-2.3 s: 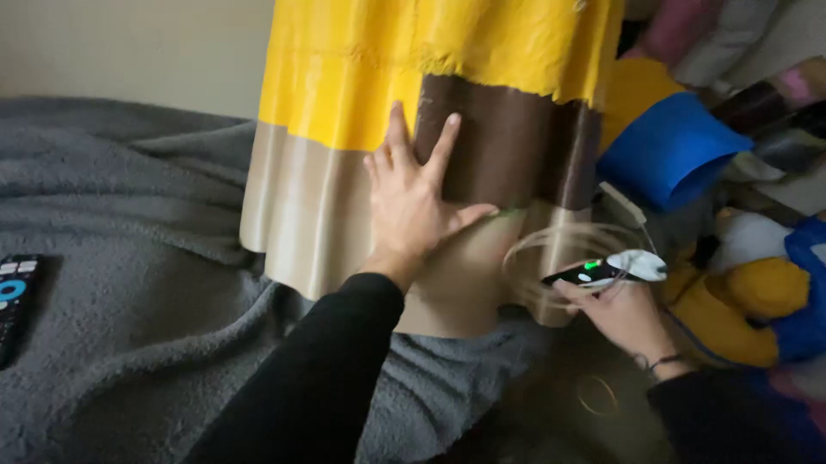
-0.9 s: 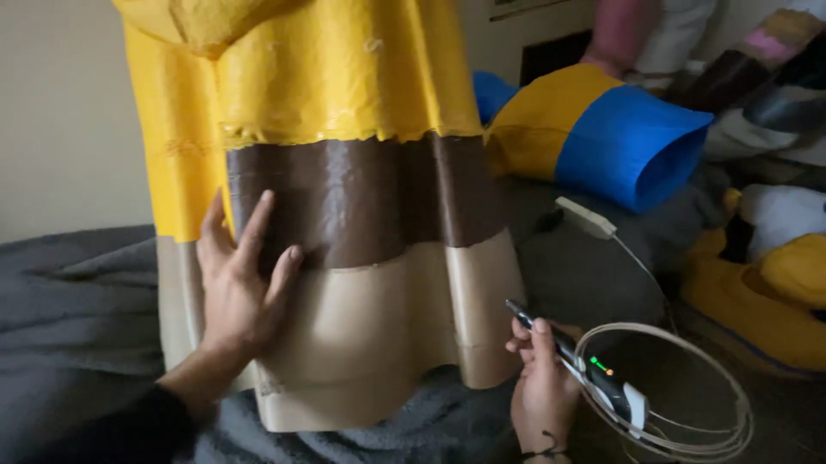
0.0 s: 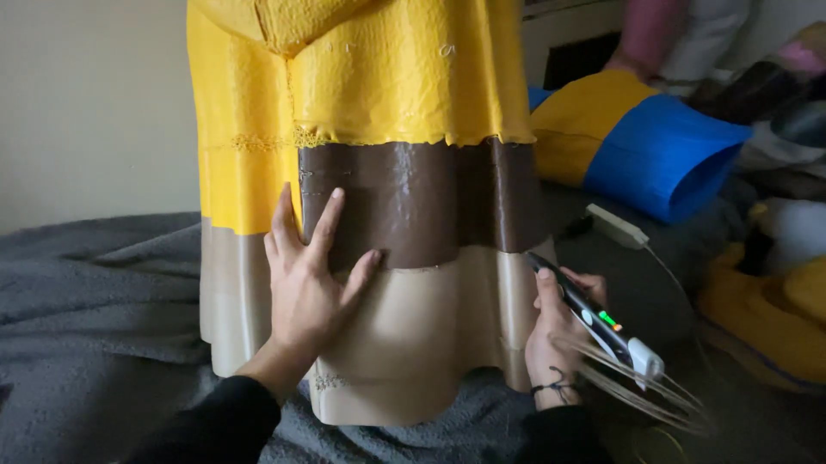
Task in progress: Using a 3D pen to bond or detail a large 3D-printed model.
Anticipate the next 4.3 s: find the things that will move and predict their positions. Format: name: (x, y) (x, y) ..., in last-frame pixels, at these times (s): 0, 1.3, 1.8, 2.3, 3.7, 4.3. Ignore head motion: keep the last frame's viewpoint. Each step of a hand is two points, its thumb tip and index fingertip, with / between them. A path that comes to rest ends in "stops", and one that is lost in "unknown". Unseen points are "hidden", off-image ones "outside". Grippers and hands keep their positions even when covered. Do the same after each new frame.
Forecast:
black and white 3D pen with filament coil: (598, 322) (559, 303) (561, 305) (572, 315) (563, 303) (582, 301)
left hand: (378, 257)/(338, 194) (369, 256)/(330, 198) (366, 259)/(327, 202) (406, 331)/(402, 259) stops
right hand: (546, 273)/(563, 276) (509, 262)/(526, 264) (511, 263)/(529, 265) (524, 270)/(540, 273) (505, 268)/(520, 270) (526, 267)/(543, 264)

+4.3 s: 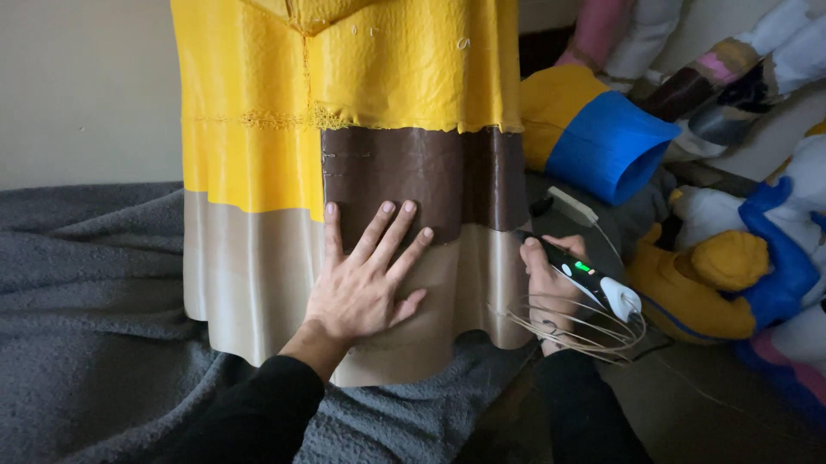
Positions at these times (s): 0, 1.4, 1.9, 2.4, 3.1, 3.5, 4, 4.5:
black and white 3D pen with filament coil: (580, 275) (557, 277) (555, 279) (562, 280) (556, 284) (547, 283) (550, 289) (567, 289)
right hand: (531, 242)/(546, 241) (509, 245)/(526, 245) (511, 246)/(528, 245) (514, 246)/(534, 245) (513, 247)/(535, 247) (507, 247)/(528, 247) (511, 250)/(531, 250) (524, 249)/(542, 251)

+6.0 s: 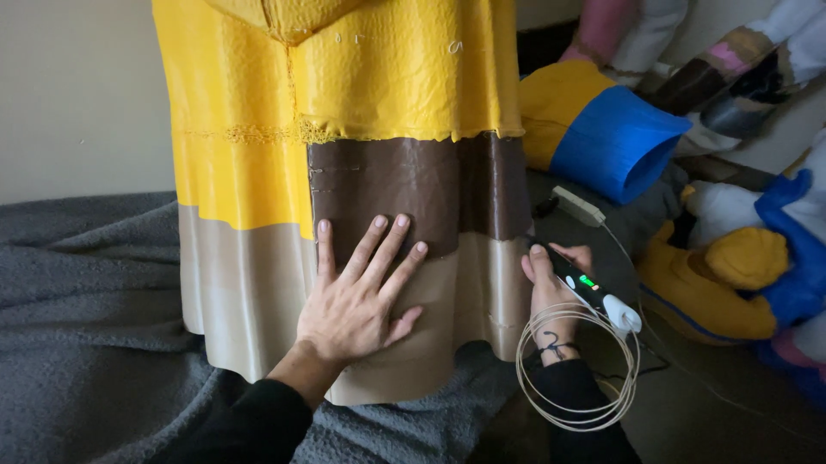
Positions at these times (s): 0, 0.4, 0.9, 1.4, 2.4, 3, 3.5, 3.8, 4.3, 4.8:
black and white 3D pen with filament coil: (580, 284) (578, 288) (561, 294) (526, 297) (485, 302) (497, 307) (480, 309) (477, 308) (486, 311) (502, 313)
right hand: (537, 249)/(555, 248) (531, 253)/(546, 254) (515, 256)/(532, 257) (494, 258)/(518, 255) (466, 264)/(486, 260) (479, 263)/(500, 268) (470, 269)/(487, 267) (470, 265)/(485, 264) (472, 268)/(490, 266) (481, 268)/(506, 268)

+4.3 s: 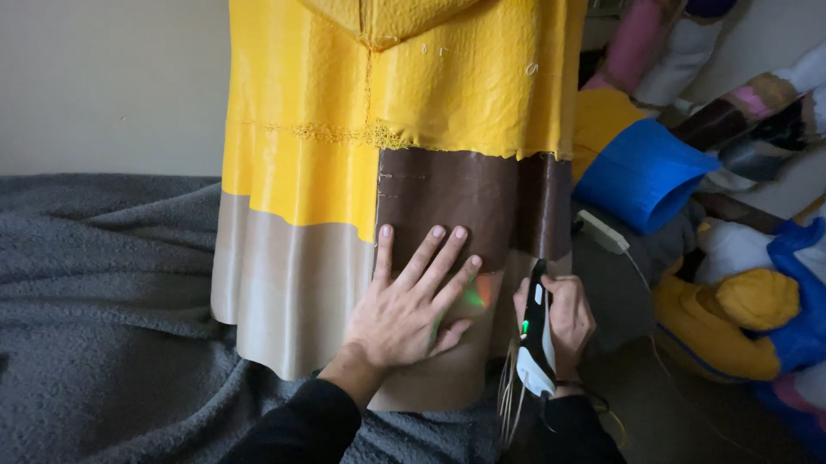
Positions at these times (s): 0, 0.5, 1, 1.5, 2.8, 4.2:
black and white 3D pen with filament coil: (536, 326) (553, 330) (540, 329) (539, 330) (538, 328) (555, 334)

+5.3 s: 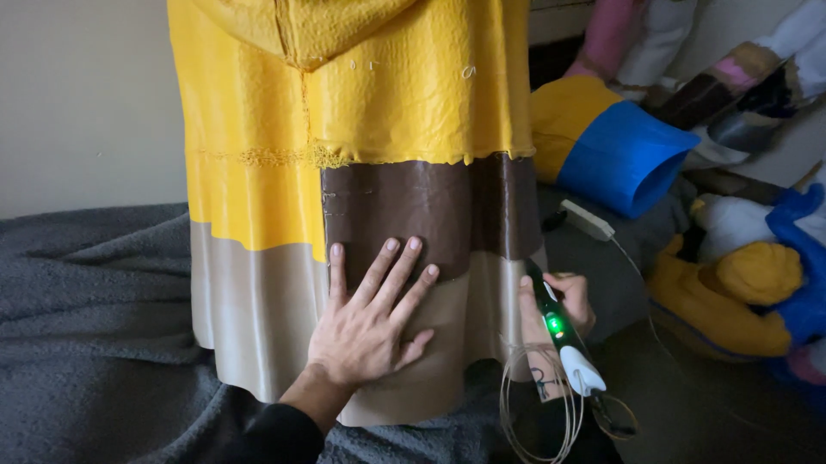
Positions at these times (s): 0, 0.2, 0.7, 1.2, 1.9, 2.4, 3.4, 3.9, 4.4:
black and white 3D pen with filament coil: (556, 324) (561, 326) (547, 331) (555, 330) (570, 324) (579, 318) (584, 315) (585, 322) (590, 314)
right hand: (525, 278)/(546, 283) (525, 280)/(548, 280) (513, 287)/(536, 284) (518, 284)/(540, 284) (532, 278)/(555, 280) (541, 275)/(557, 278) (546, 274)/(559, 274) (537, 282)/(552, 280) (545, 274)/(557, 275)

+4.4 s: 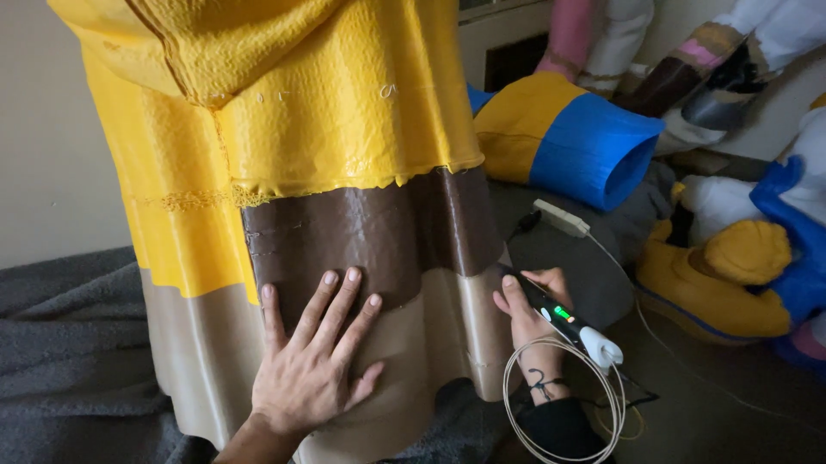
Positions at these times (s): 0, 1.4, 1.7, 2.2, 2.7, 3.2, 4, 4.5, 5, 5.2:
black and white 3D pen with filament coil: (558, 314) (576, 297) (576, 302) (569, 312) (560, 321) (574, 311) (580, 291) (587, 264) (585, 256) (586, 263)
right hand: (508, 278)/(521, 277) (522, 266)/(534, 271) (521, 272)/(532, 273) (511, 280)/(524, 280) (501, 289)/(512, 290) (517, 276)/(528, 274) (527, 263)/(540, 265) (534, 251)/(547, 254) stops

